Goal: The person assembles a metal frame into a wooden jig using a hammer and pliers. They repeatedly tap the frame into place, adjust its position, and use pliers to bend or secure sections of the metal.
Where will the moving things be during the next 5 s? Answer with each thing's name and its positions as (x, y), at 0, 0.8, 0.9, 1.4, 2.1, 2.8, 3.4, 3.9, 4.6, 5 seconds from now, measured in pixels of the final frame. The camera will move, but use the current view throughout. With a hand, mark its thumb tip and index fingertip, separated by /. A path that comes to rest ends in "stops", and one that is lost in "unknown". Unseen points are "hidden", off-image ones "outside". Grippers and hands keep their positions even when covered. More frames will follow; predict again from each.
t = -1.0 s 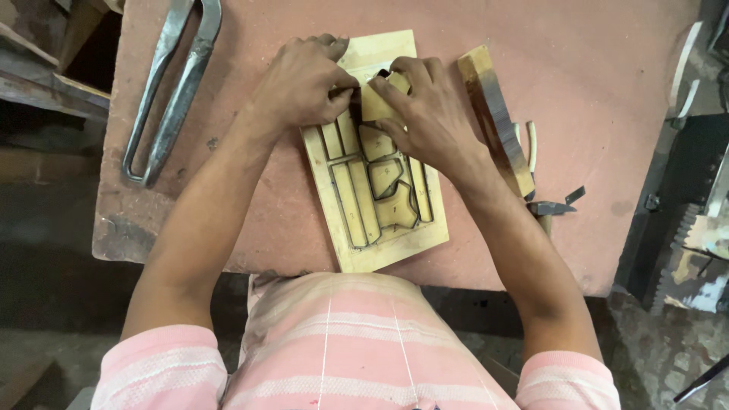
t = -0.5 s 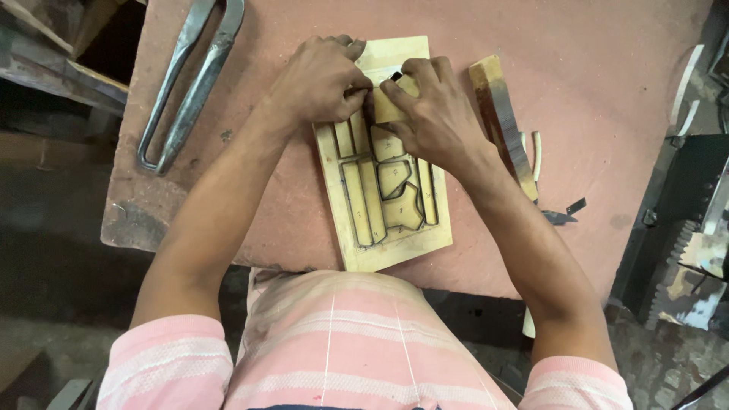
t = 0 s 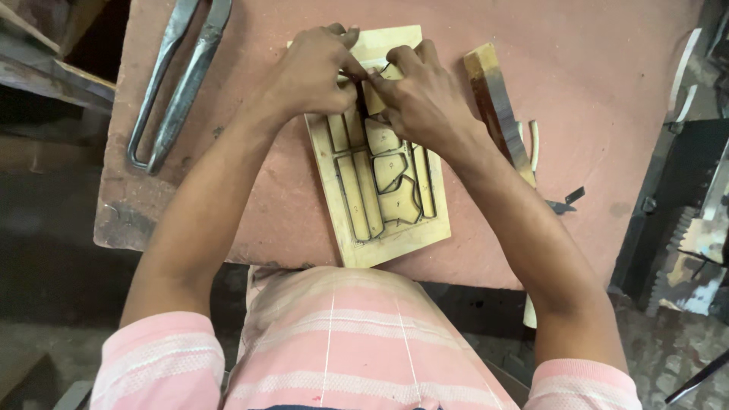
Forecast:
wooden jig board with metal frame: (376, 148) (373, 142) (370, 140) (361, 139) (367, 141) (375, 148) (376, 154) (379, 153) (380, 156) (378, 159)
small shaped wooden insert: (382, 91) (400, 88) (398, 86) (399, 87) (398, 89) (382, 99) stops
long wooden striking block: (499, 114) (499, 137) (500, 137) (445, 156) (457, 150) (458, 120) (415, 122) (482, 102) (491, 177) (469, 118)
left hand: (343, 93)/(364, 72) (370, 93)/(356, 65) (370, 92)/(355, 65) (364, 92)/(353, 70) (362, 94)/(355, 70) (302, 34)/(306, 15) (303, 35)/(304, 14) (305, 39)/(304, 20) (312, 39)/(310, 22) (311, 43)/(309, 26)
right hand: (392, 107)/(374, 79) (508, 131)/(491, 144) (512, 139)/(492, 140) (437, 190)/(456, 150) (439, 190)/(461, 149) (452, 184)/(494, 137) (439, 182)/(462, 166) (465, 163)/(487, 153) (466, 207)/(490, 182) (455, 183)/(479, 162)

